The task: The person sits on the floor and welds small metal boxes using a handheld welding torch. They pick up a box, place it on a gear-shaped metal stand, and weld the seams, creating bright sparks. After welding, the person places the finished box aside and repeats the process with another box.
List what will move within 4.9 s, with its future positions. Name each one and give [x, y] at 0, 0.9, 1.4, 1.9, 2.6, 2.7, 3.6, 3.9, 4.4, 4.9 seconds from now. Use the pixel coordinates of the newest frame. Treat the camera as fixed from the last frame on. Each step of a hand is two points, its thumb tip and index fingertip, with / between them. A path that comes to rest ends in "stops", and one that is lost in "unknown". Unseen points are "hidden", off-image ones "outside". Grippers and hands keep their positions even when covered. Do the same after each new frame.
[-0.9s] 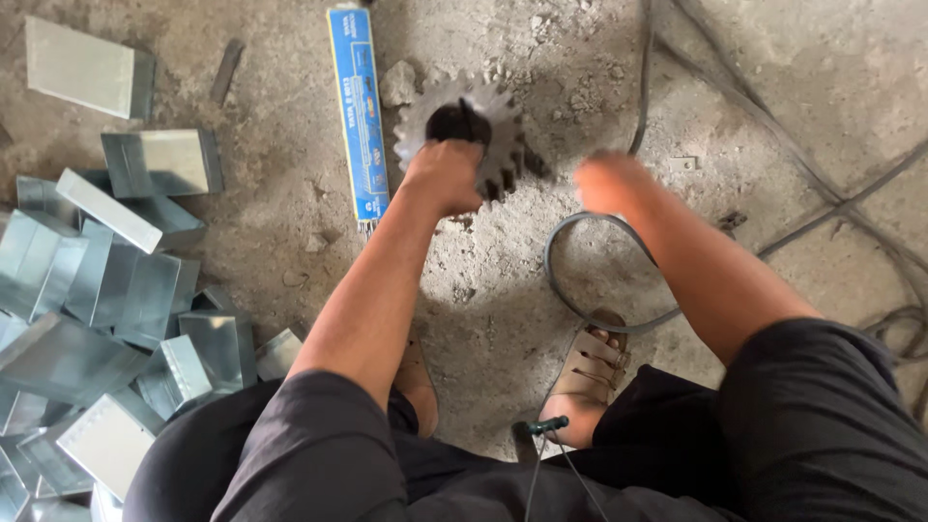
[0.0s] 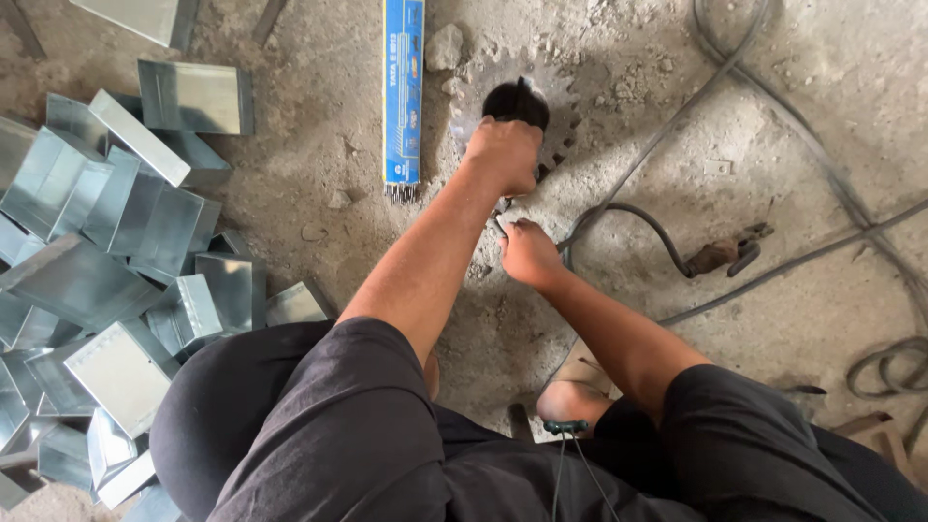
handheld welding torch: [722, 257] [722, 257] [722, 257] [722, 257] [739, 270] [756, 260] [706, 190] [681, 156] [594, 149] [614, 170]
black ground cable: [558, 246] [557, 235] [577, 242] [579, 251] [576, 261] stops
gear-shaped metal stand: [515, 116] [521, 114] [527, 117] [524, 122] [537, 140] [538, 125] stops
small galvanized metal box: [120, 377] [120, 377] [120, 377] [120, 377] [120, 377] [120, 377] [120, 377] [120, 377] [178, 376] [298, 229]
left hand: [518, 173]/[527, 146] [525, 175]/[534, 146] [529, 181]/[537, 151] [528, 191]/[532, 152] [546, 142]/[523, 100] [534, 132]/[508, 94] [190, 146]/[179, 120] [163, 286]/[138, 287] [253, 340]/[158, 353] [365, 212]/[285, 163]
right hand: [501, 239]/[506, 231] [498, 228]/[504, 225] [523, 243]/[527, 239] [528, 249]/[531, 243] [747, 262]/[740, 266] [752, 250]/[743, 251] [696, 133]/[682, 136] [668, 135]/[655, 136] [604, 140]/[595, 126] [620, 155]/[615, 148]

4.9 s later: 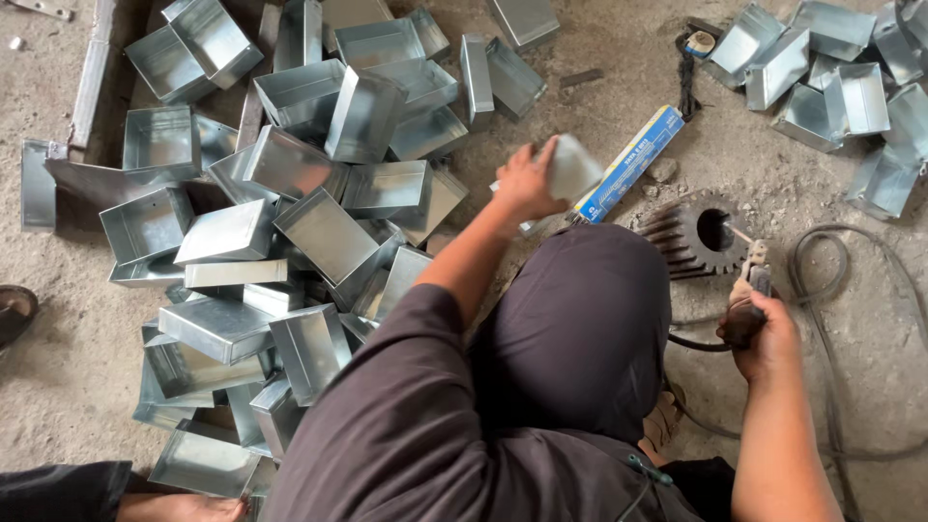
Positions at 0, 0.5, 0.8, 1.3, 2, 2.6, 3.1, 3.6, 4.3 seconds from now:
handheld welding torch: [747, 300] [737, 303] [739, 295] [736, 297] [741, 307] [739, 306] [736, 296] [729, 185] [642, 174]
small galvanized metal box: [568, 171] [607, 181] stops
small galvanized metal box: [386, 190] [387, 185] [529, 154] [557, 201] stops
small galvanized metal box: [435, 203] [435, 203] [435, 203] [425, 205] [569, 160] [497, 173] stops
small galvanized metal box: [406, 280] [406, 280] [406, 280] [406, 280] [406, 280] [406, 280] [463, 258] [563, 145] [578, 128]
small galvanized metal box: [328, 235] [328, 235] [328, 235] [328, 235] [328, 235] [328, 235] [328, 235] [328, 235] [335, 216]
left hand: [563, 202]/[547, 131] [427, 186]/[419, 182] [539, 170]/[522, 160] [439, 224]/[440, 222] [528, 183]/[524, 164] [494, 255]/[467, 244] [512, 225]/[499, 214] [543, 228]/[545, 200] [398, 220]/[391, 212]
right hand: [756, 294]/[744, 290] [749, 297]/[738, 291] [748, 291]/[736, 289] [745, 294]/[733, 290] [749, 300]/[744, 282] [747, 299]/[742, 281] [743, 295]/[736, 277] [707, 217]/[747, 175] [630, 221]/[659, 148]

